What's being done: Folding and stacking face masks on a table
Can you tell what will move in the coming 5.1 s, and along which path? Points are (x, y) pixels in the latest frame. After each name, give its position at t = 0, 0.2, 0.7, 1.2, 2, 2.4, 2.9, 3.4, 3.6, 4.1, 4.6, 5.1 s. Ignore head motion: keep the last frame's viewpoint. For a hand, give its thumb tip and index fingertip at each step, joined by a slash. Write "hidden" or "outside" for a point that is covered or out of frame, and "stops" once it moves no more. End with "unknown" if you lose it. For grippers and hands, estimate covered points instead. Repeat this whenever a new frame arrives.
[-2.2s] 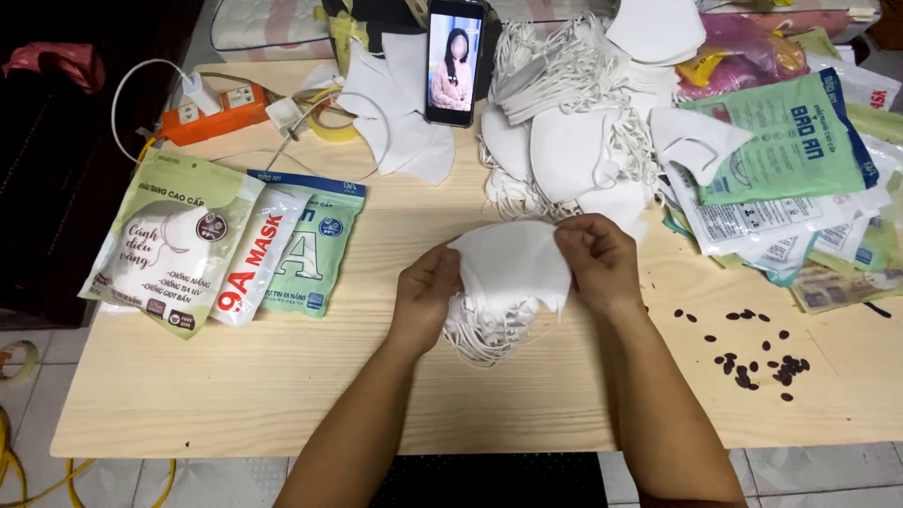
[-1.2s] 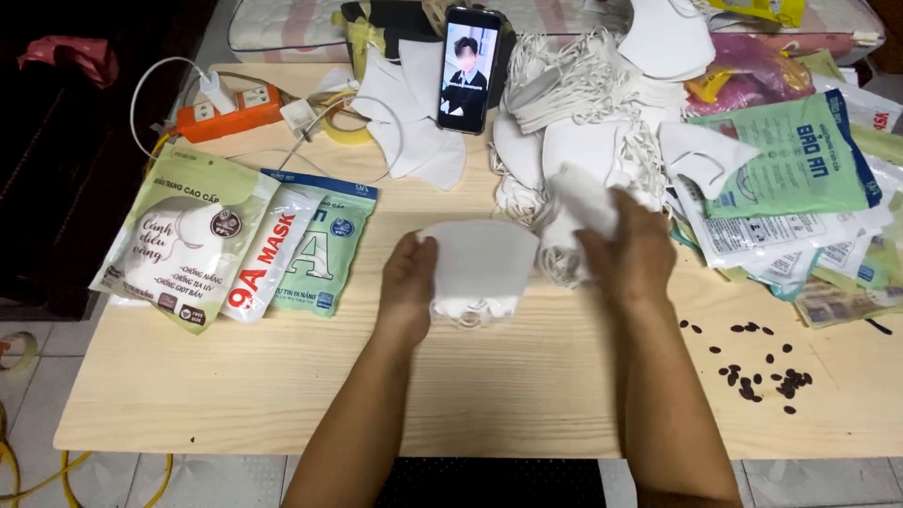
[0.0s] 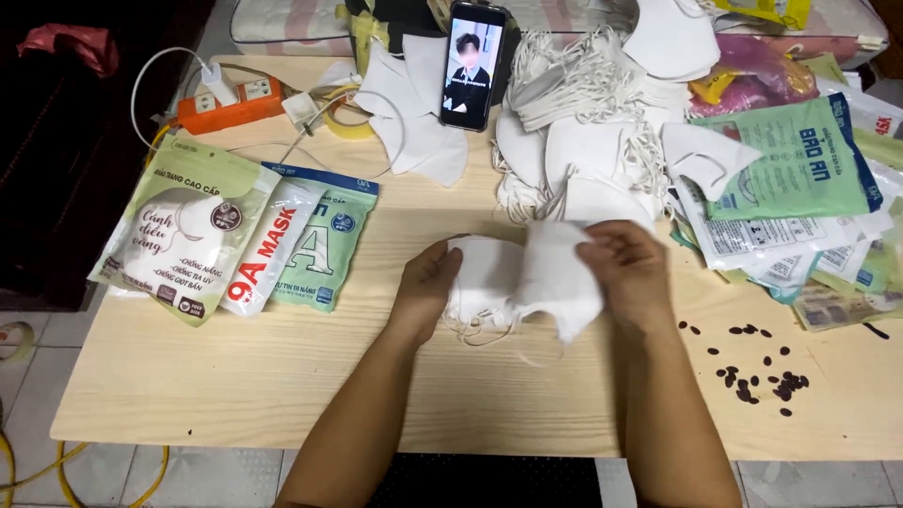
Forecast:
stack of white face masks: (483, 279) (481, 286) (494, 295) (499, 298) (499, 288) (489, 294) (502, 290) (500, 289) (500, 289) (500, 289) (488, 284) (488, 296)
white face mask: (562, 277) (515, 293) (504, 294) (509, 298) (503, 287) hidden hidden hidden hidden hidden hidden hidden
white face mask: hidden hidden hidden hidden (596, 212) (524, 289) (508, 287) (506, 287) (505, 286) (505, 286) (492, 280) hidden
white face mask: hidden hidden hidden hidden hidden hidden hidden (591, 216) (591, 219) (599, 213) (582, 259) (515, 278)
left hand: (457, 250)/(463, 240) (462, 251)/(474, 240) (469, 256)/(482, 247) (473, 257)/(485, 249) (469, 260)/(470, 245) (470, 257)/(476, 245) (475, 259)/(482, 248) (473, 258)/(477, 250) (472, 257)/(477, 248) (470, 257)/(475, 248) (461, 255)/(466, 245) (468, 251)/(480, 244)
right hand: (574, 245)/(590, 226) (525, 263)/(535, 245) (519, 264)/(526, 254) (519, 268)/(520, 256) (608, 226)/(628, 209) (537, 260)/(546, 241) (552, 242)/(560, 233) (611, 233)/(635, 206) (610, 233)/(623, 219) (623, 231)/(627, 232) (626, 224)/(637, 223) (540, 251)/(546, 246)

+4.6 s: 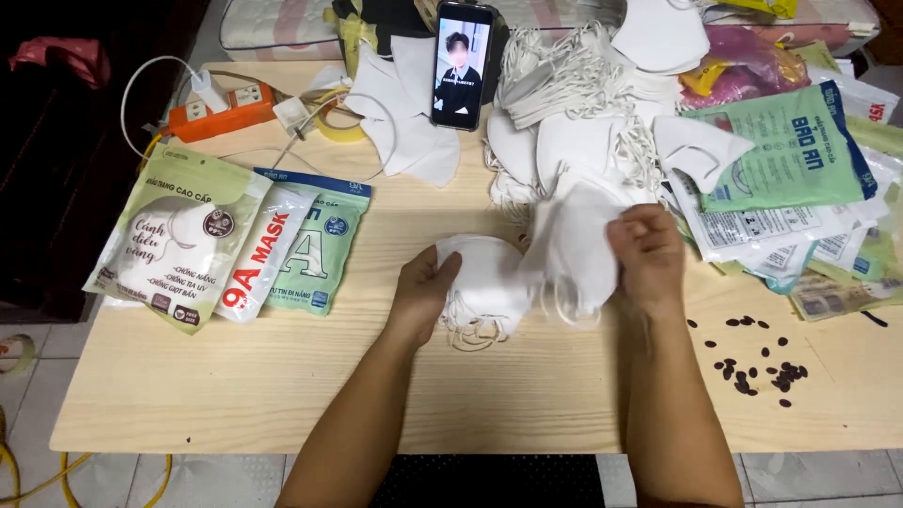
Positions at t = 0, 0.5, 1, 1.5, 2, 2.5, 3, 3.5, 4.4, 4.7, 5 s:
stack of white face masks: (483, 282) (482, 294) (483, 293) (494, 292) (498, 294) (495, 293) (492, 294) (475, 297) (473, 276) (479, 286) (470, 291)
white face mask: (576, 254) (510, 275) (505, 275) (501, 289) (504, 289) (501, 288) hidden hidden hidden hidden hidden
white face mask: hidden hidden hidden hidden (583, 211) (593, 213) (499, 287) hidden hidden hidden hidden
left hand: (455, 253)/(460, 244) (461, 250)/(473, 243) (461, 252)/(472, 243) (472, 259)/(476, 248) (473, 262)/(477, 253) (468, 260)/(471, 251) (474, 263)/(468, 240) (441, 247)/(439, 228) (408, 234)/(457, 225) (419, 244)/(462, 232) (417, 229)/(447, 222)
right hand: (618, 218)/(629, 217) (534, 248)/(540, 242) (533, 245)/(542, 237) (516, 263)/(520, 254) (595, 232)/(624, 199) (617, 214)/(637, 211) (511, 268)/(516, 241) (496, 305)/(494, 256) (483, 290)/(489, 272) (497, 242)/(479, 247) (476, 290)/(488, 251)

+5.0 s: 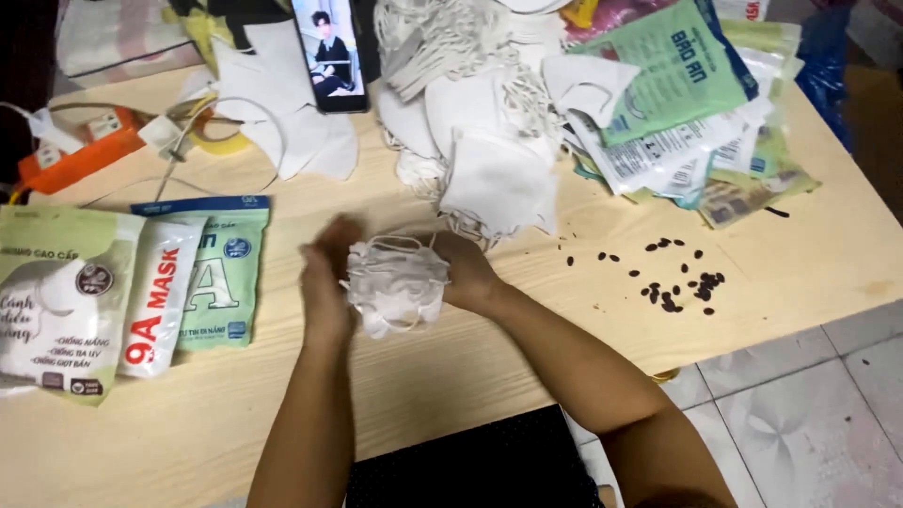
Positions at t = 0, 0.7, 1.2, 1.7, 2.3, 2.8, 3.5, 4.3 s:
stack of white face masks: (397, 282) (403, 286) (394, 272) (378, 289) (381, 292) (377, 293) (390, 295) (390, 294)
left hand: (309, 235)/(350, 219) (388, 280)/(386, 253) (349, 238)/(366, 228) (333, 240)/(371, 250) (332, 232)/(376, 247) (335, 229)/(383, 246) (347, 236)/(381, 254) (345, 233)/(378, 250)
right hand: (400, 280)/(406, 238) (426, 267)/(418, 213) (397, 278)/(409, 252) (402, 292)/(392, 267) (407, 286)/(398, 236) (410, 284)/(396, 249) (406, 285)/(398, 247) (404, 281)/(388, 258)

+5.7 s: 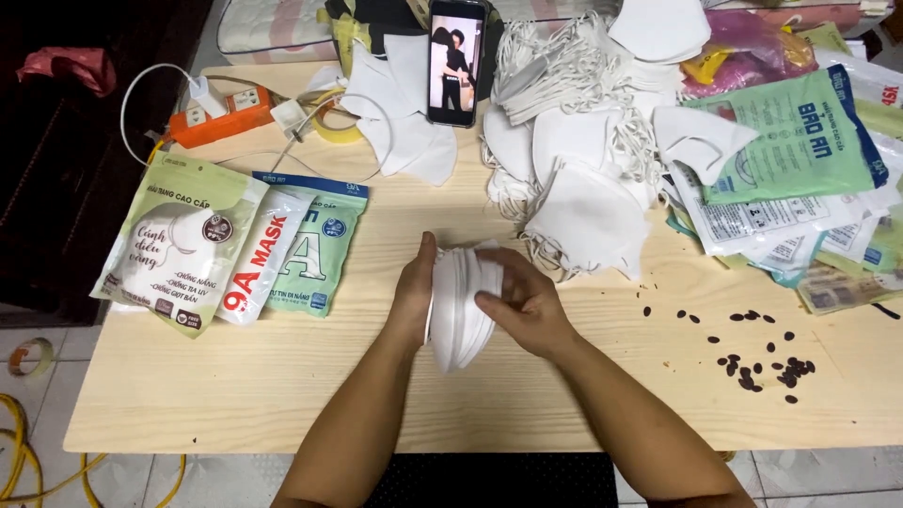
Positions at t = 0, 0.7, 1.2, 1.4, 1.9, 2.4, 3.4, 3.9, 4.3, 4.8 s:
stack of white face masks: (463, 303) (467, 305) (466, 306) (467, 306) (468, 305) (465, 302) (481, 252) (438, 219) (407, 214) (308, 243)
green Bao An mask bag: (790, 134) (790, 134) (790, 134) (790, 134) (790, 134) (790, 134) (790, 134) (790, 134) (806, 135) (760, 100)
left hand: (434, 233)/(459, 257) (438, 233)/(459, 253) (438, 232)/(461, 252) (435, 236)/(458, 256) (437, 237)/(460, 257) (447, 237)/(446, 244) (474, 283)/(440, 216) (445, 250)/(417, 222) (419, 234)/(386, 216) (341, 265)/(326, 255)
right hand: (481, 298)/(482, 263) (471, 304)/(473, 280) (480, 290)/(474, 269) (472, 307)/(473, 275) (477, 297)/(470, 268) (474, 302)/(489, 238) (494, 277)/(521, 242) (698, 202)/(709, 176) (752, 205)/(750, 196) (789, 180)/(782, 191)

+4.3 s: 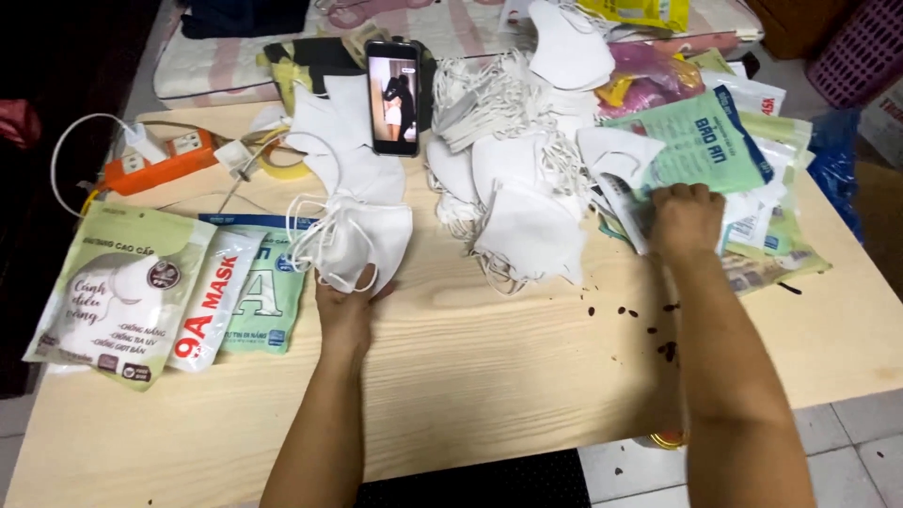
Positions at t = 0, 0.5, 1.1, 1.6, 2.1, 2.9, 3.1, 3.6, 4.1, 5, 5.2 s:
stack of white face masks: (358, 243) (260, 280) (162, 424) (465, 426) (526, 337) (440, 409) (433, 407) hidden hidden hidden hidden
green Bao An mask bag: (698, 144) (649, 119) (361, 367) (355, 364) (359, 375) (328, 424) (318, 420) (308, 430) (331, 489) (94, 446) (95, 458)
left hand: (371, 261)/(337, 247) (295, 298)/(279, 290) (217, 456)/(196, 443) (422, 464)/(417, 433) (415, 321)/(405, 320) (392, 403)/(387, 381) (409, 417)/(409, 394) (398, 447)/(400, 433) (267, 507)/(246, 450) (61, 494)/outside outside
right hand: (666, 207)/(664, 199) (682, 184)/(679, 193) (406, 456)/(388, 446) (486, 422)/(470, 384) (542, 349)/(535, 323) (437, 406)/(430, 377) (412, 413)/(403, 389) (380, 434)/(378, 423) (331, 469)/(317, 447) (550, 241)/(558, 221) (537, 241)/(555, 211)

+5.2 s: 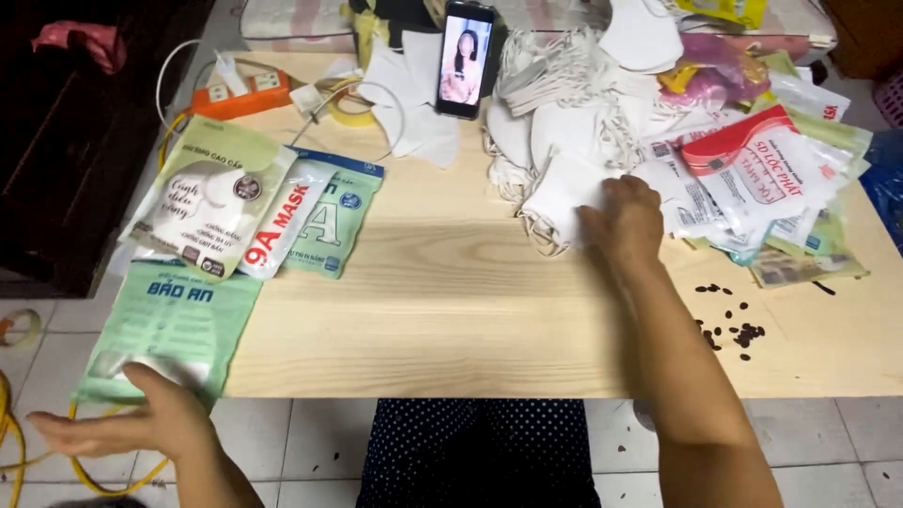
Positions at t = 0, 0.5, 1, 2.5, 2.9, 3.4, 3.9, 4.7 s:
white face mask: (571, 195) (570, 196) (519, 267) (498, 257) (496, 250) (496, 255) (495, 258) (475, 239)
white face mask: hidden hidden (578, 193) (578, 193) (578, 193) (567, 193) (567, 196) (525, 235)
left hand: (118, 366)/(35, 422) (456, 259)/(452, 238) (498, 237)/(502, 231) (480, 228)/(477, 221) (478, 224)/(488, 225) (476, 225)/(479, 224) (472, 228)/(476, 225) (469, 215)/(472, 213)
right hand: (583, 211)/(605, 186) (585, 215)/(596, 210) (647, 301)/(663, 277) (473, 299)/(472, 300) (571, 199)/(593, 169) (592, 200)/(590, 194) (578, 209)/(595, 186) (534, 215)/(535, 205)

